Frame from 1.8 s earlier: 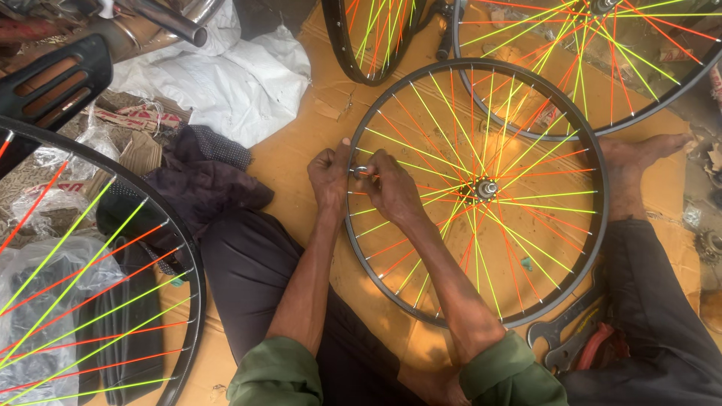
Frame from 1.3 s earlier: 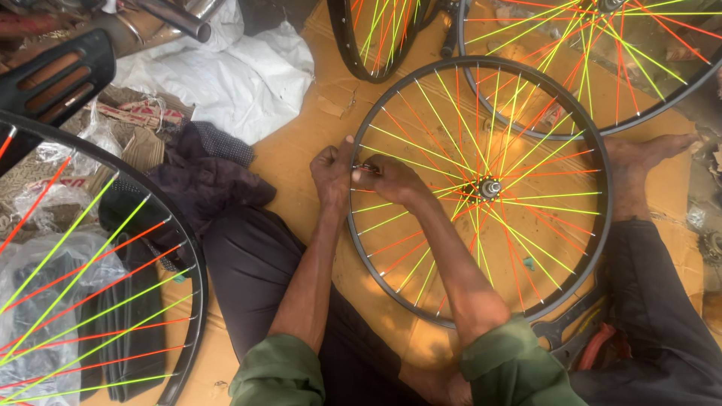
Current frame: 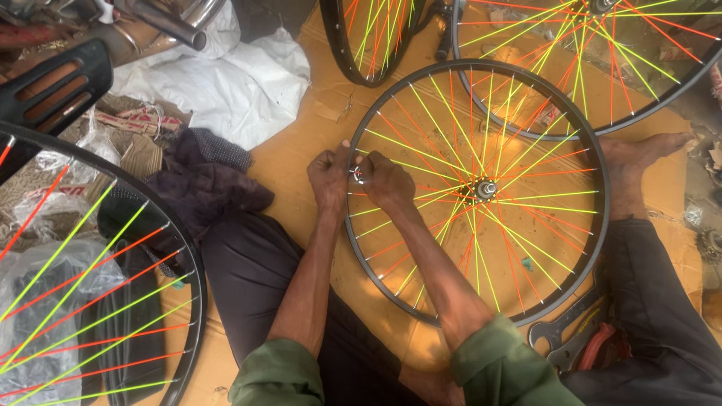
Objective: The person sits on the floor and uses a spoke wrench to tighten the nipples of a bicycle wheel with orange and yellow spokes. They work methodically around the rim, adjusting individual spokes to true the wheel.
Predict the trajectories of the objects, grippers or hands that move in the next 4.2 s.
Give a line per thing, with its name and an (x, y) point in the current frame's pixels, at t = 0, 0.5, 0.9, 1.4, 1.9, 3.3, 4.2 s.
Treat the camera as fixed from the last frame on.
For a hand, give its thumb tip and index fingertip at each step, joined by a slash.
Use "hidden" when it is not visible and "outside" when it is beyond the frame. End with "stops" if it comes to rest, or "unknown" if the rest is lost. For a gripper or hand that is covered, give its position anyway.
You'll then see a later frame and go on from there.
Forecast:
round silver spoke wrench: (360, 174) (363, 173) (361, 168) (360, 169) (365, 164) (373, 152) (365, 162)
left hand: (344, 141)/(342, 168) (345, 140)/(339, 170) (344, 141)/(338, 170) (342, 142)/(341, 168) (345, 141)/(352, 153) stops
right hand: (356, 161)/(369, 169) (364, 166)/(373, 172) (351, 163)/(367, 172) (360, 173)/(361, 171) (380, 154)/(378, 145) (374, 155)/(373, 144) (365, 163)/(374, 162)

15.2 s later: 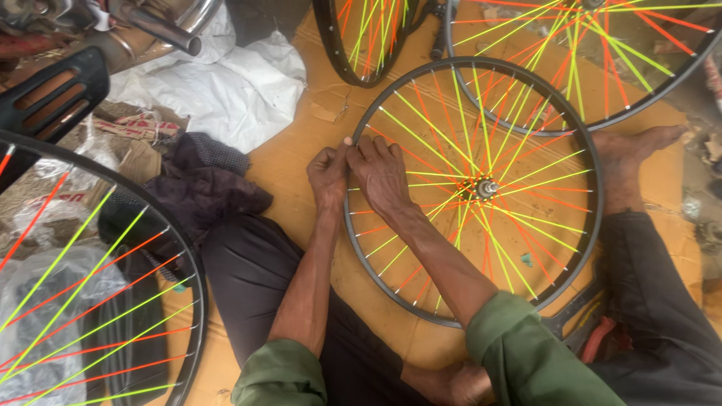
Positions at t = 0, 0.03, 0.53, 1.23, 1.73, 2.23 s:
right hand: (359, 168)/(357, 159) (361, 170)/(359, 159) (365, 177)/(358, 166) (356, 198)/(358, 183) stops

